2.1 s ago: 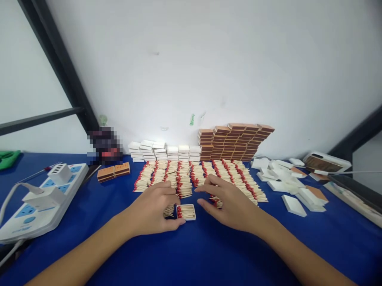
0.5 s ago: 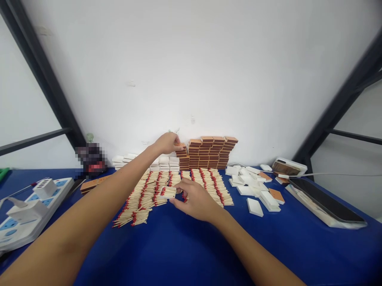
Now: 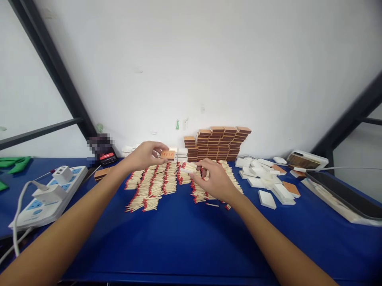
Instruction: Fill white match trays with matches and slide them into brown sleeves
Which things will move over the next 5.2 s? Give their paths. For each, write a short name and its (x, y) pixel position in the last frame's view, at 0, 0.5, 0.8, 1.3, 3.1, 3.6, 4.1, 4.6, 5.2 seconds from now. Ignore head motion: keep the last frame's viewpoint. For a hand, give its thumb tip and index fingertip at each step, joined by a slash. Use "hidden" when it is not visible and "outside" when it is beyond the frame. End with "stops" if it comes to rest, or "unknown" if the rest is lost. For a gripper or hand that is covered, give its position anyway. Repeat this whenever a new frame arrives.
white tray full of matches: (189, 168) (182, 182) (183, 182) (182, 179) hidden hidden hidden hidden hidden
brown matchbox sleeve: (168, 155) (168, 178) (170, 181) (170, 179) (104, 170) stops
white match tray: hidden hidden hidden hidden hidden hidden hidden (177, 164) (177, 205)
left hand: (169, 160)/(169, 152) (167, 186)/(170, 174) (168, 188)/(171, 176) (166, 187)/(171, 172) (113, 159)/(110, 156) (166, 182)/(164, 185) (161, 181)/(161, 181) (164, 182)/(163, 179) (174, 215)/(172, 203)
right hand: (191, 174)/(193, 168) (187, 188)/(186, 181) (187, 188)/(188, 182) (184, 185)/(185, 180) (185, 180)/(181, 176) (187, 165)/(187, 166) (180, 152)/(181, 153) (175, 166)/(179, 170) (187, 184)/(189, 187)

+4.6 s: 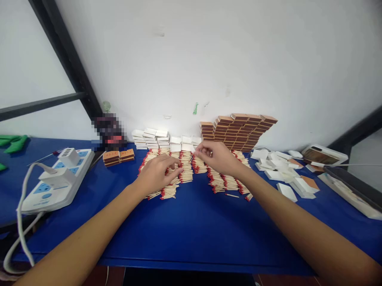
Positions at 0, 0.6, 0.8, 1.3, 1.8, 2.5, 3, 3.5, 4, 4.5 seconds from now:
white match tray: (196, 151) (196, 193) (195, 194) (189, 194) (193, 194) stops
red-tipped match: hidden hidden hidden hidden (195, 184) (196, 183) (193, 191) (192, 192) (192, 192) hidden
red-tipped match: hidden hidden hidden hidden hidden hidden hidden (196, 181) (196, 184) (194, 192)
left hand: (182, 169)/(180, 166) (194, 203)/(190, 191) (190, 201)/(188, 192) (184, 201)/(181, 194) (188, 201)/(186, 191) (190, 201)/(186, 190) stops
right hand: (195, 153)/(197, 157) (205, 172)/(207, 176) (206, 173)/(206, 176) (190, 181)/(191, 182) (200, 182)/(200, 184) (201, 183)/(204, 186) (199, 187)/(199, 191) (201, 180)/(201, 183) (201, 182)/(202, 185) (198, 189)/(200, 192)

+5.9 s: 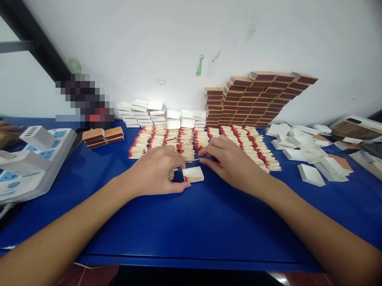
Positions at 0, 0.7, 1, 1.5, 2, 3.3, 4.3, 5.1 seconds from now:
white match tray: (193, 175) (196, 192) (195, 190) (192, 185) (190, 180) (188, 178) (188, 175) (188, 178)
left hand: (187, 183)/(183, 171) (190, 200)/(184, 189) (189, 199)/(183, 188) (186, 193)/(180, 185) (184, 188)/(179, 179) (183, 186)/(177, 176) (182, 182)/(178, 172) (182, 186)/(178, 176)
right hand: (202, 159)/(201, 162) (192, 166)/(196, 169) (189, 163)/(192, 167) (195, 164)/(199, 167) (194, 164)/(198, 168) (190, 160)/(190, 164) (197, 161)/(201, 166) (193, 162)/(193, 167)

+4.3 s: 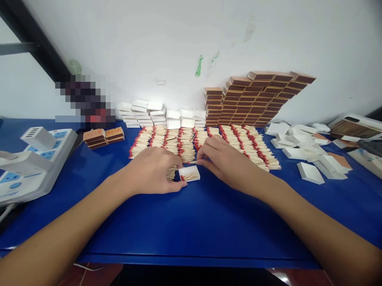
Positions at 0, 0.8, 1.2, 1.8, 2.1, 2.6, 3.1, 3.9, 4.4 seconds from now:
right hand: (197, 160)/(201, 166) (193, 162)/(194, 167) (195, 165)/(200, 168) (193, 173)/(196, 175) (194, 162)/(193, 165) (194, 162)/(195, 165) (194, 172)/(197, 176) (196, 160)/(198, 165) (193, 164)/(190, 168)

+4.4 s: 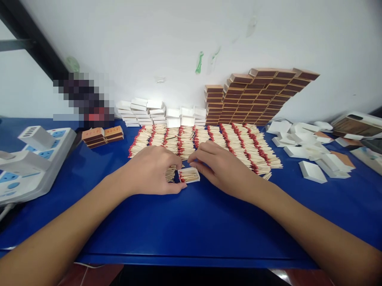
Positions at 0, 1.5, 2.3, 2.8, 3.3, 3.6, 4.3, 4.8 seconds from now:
right hand: (193, 163)/(190, 167) (194, 170)/(195, 171) (186, 176)/(188, 179) (190, 162)/(190, 165) (188, 157)/(192, 160) (195, 159)/(199, 163) (192, 173)/(196, 176) (196, 164)/(195, 166)

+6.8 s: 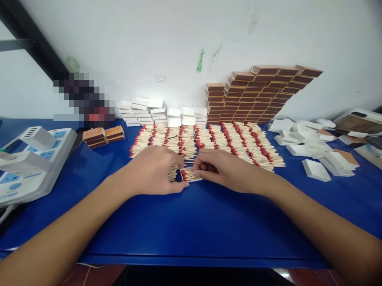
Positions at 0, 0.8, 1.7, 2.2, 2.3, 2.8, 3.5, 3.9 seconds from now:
right hand: (195, 173)/(198, 175) (201, 162)/(203, 165) (201, 158)/(205, 162) (197, 172)/(202, 173) (198, 171)/(204, 171) (195, 165)/(200, 169) (199, 160)/(204, 164) (199, 164)/(205, 168)

